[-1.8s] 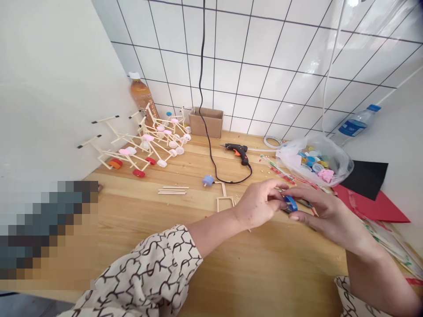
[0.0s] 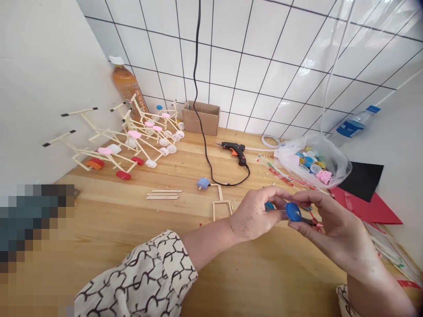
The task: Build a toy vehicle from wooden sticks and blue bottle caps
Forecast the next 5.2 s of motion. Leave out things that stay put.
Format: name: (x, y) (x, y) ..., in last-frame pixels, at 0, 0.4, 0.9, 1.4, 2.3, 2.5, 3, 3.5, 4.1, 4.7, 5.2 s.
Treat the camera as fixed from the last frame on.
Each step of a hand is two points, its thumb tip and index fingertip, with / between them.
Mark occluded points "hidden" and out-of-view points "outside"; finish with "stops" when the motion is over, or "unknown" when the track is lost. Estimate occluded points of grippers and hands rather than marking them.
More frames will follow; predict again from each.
blue bottle cap on a wooden axle: (293, 212) (288, 210) (283, 210) (280, 212) (280, 213) (280, 212) (281, 214) (281, 214) (282, 214) stops
darker blue bottle cap: (270, 207) (267, 206) (266, 210) (269, 222) (269, 221) (269, 221) (266, 213) (265, 213) hidden hidden hidden
left hand: (293, 215)/(294, 199) (287, 213)/(291, 202) (280, 214)/(289, 199) (278, 218)/(287, 202) (279, 218)/(286, 201) (277, 218)/(287, 202) (275, 218)/(286, 204) (275, 218)/(284, 207) (274, 217)/(286, 205) (272, 219)/(287, 206) (270, 219)/(284, 205)
right hand: (292, 219)/(293, 201) (288, 215)/(290, 201) (284, 215)/(280, 199) (283, 216)/(276, 204) (285, 216)/(277, 205) (283, 217)/(277, 205) (283, 217)/(276, 207) (282, 219)/(275, 206) (283, 220)/(275, 203) (284, 222)/(275, 202) (286, 226)/(275, 201)

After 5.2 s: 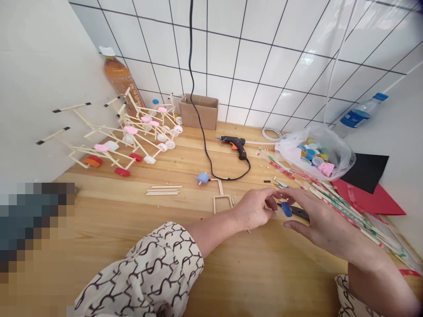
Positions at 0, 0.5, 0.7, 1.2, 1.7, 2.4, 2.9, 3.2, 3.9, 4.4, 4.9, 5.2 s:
blue bottle cap on a wooden axle: (286, 210) (287, 209) (287, 209) (286, 208) (285, 206) (290, 196) (285, 201) (280, 204) (276, 205) (275, 204) (277, 202) (278, 202)
darker blue bottle cap: hidden (265, 217) (263, 217) (264, 215) (266, 214) (271, 205) (269, 210) (268, 214) (266, 213) stops
left hand: (271, 213)/(285, 199) (274, 206)/(281, 199) (272, 218)/(271, 204) (263, 223)/(261, 213) (264, 222)/(266, 214) (273, 212)/(275, 207) (270, 216)/(272, 211) (267, 217)/(268, 215) (264, 219)/(265, 215) (270, 222)/(267, 213) stops
right hand: (287, 219)/(276, 194) (286, 215)/(276, 192) (286, 214)/(278, 193) (284, 214)/(277, 193) (282, 214)/(277, 193) (277, 205)/(274, 202) (271, 207)/(270, 209) (268, 209)/(270, 216) (263, 209)/(268, 218) (265, 209)/(265, 214) (267, 211)/(266, 211) (269, 210)/(266, 211)

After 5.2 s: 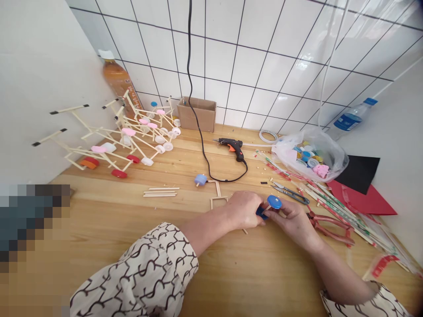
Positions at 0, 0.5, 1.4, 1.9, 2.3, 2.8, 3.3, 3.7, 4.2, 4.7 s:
blue bottle cap on a wooden axle: (274, 203) (280, 200) (280, 196) (280, 196) (280, 196) (288, 201) (293, 202) (281, 188) (277, 192) (290, 194)
darker blue bottle cap: (261, 212) (266, 208) (269, 207) stops
red-handled pliers: (317, 221) (317, 221) (306, 215) (307, 219) (303, 218) (301, 218) (301, 218) (301, 218) (299, 215) (299, 215)
left hand: (264, 224)/(262, 213) (262, 210)/(267, 205) (264, 208)/(264, 215) (265, 208)/(265, 215) (264, 209)/(265, 215) (265, 211)/(267, 212) (265, 212)/(269, 205) (265, 211)/(268, 208) stops
right hand: (265, 211)/(262, 212) (269, 205)/(269, 208) (297, 212)/(293, 200) (301, 219)/(293, 217) (294, 219)/(287, 216) (293, 220)/(287, 216) (293, 218)/(288, 217) (294, 219)/(288, 216) (292, 214)/(286, 210) (291, 215)/(285, 212)

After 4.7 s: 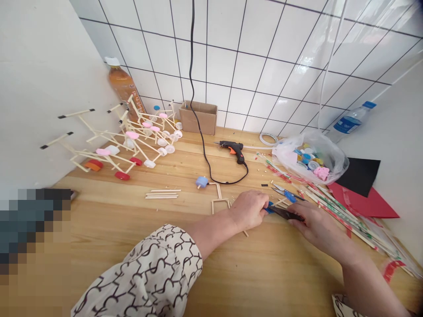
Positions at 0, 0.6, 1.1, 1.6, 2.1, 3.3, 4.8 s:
red-handled pliers: (299, 217) (299, 218) (300, 218) (305, 220) (305, 223) stops
pale blue double-cap wheel: (202, 182) (202, 182) (202, 182) (202, 182) hidden (201, 182) (223, 212)
left hand: (266, 213)/(266, 210) (269, 215)/(269, 203) (269, 215)/(269, 204) (273, 214)/(271, 202) (206, 181)/(209, 178) (206, 186)/(204, 180) (215, 199)/(213, 200)
right hand: (292, 217)/(285, 215) (292, 217)/(284, 214) (291, 217)/(284, 213) (301, 216)/(295, 206) (272, 232)/(271, 240) (233, 206)/(229, 209) (233, 201)/(231, 206)

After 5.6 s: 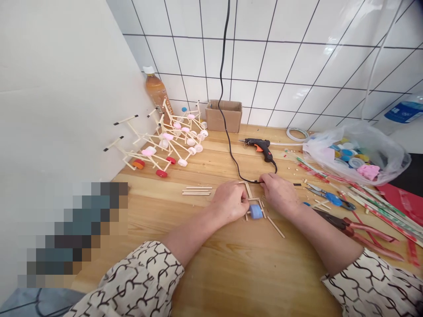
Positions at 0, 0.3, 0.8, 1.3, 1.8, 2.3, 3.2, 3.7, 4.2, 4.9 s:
wooden stick fork with handlebar: (251, 198) (250, 198) (246, 181) (247, 180) (243, 185) (245, 186) (231, 177) (241, 181) (230, 179) (213, 175)
left hand: (244, 200)/(245, 202) (242, 202)/(245, 205) (238, 185)/(243, 187) (242, 180)/(243, 180) (247, 184)/(246, 193) (247, 186)/(248, 196) (243, 178)/(239, 178) (252, 185)/(252, 183) (240, 181)/(244, 174) (223, 173)/(223, 173)
right hand: (264, 181)/(260, 184) (266, 178)/(262, 179) (259, 184)/(256, 185) (254, 195)/(251, 202) (255, 193)/(254, 173) (248, 189)/(242, 193) (263, 187)/(262, 199) (282, 183)/(276, 193) (411, 254)/(415, 253) outside

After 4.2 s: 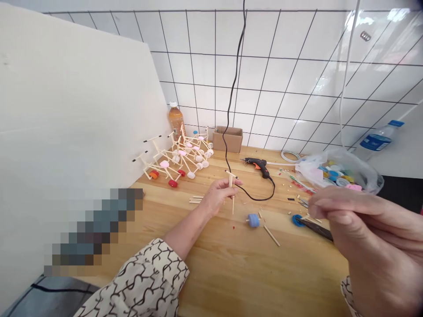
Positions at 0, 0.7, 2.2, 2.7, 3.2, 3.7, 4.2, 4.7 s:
wooden stick fork with handlebar: (231, 188) (218, 184) (188, 169) (210, 185) (217, 191) stops
left hand: (240, 189)/(243, 184) (226, 181)/(226, 182) (197, 167)/(198, 163) (218, 180)/(222, 178) (230, 184)/(238, 185) (237, 190)/(236, 186) (233, 184)/(234, 188) (235, 184)/(234, 189)
right hand: (327, 213)/(325, 209) (351, 164)/(344, 166) unknown

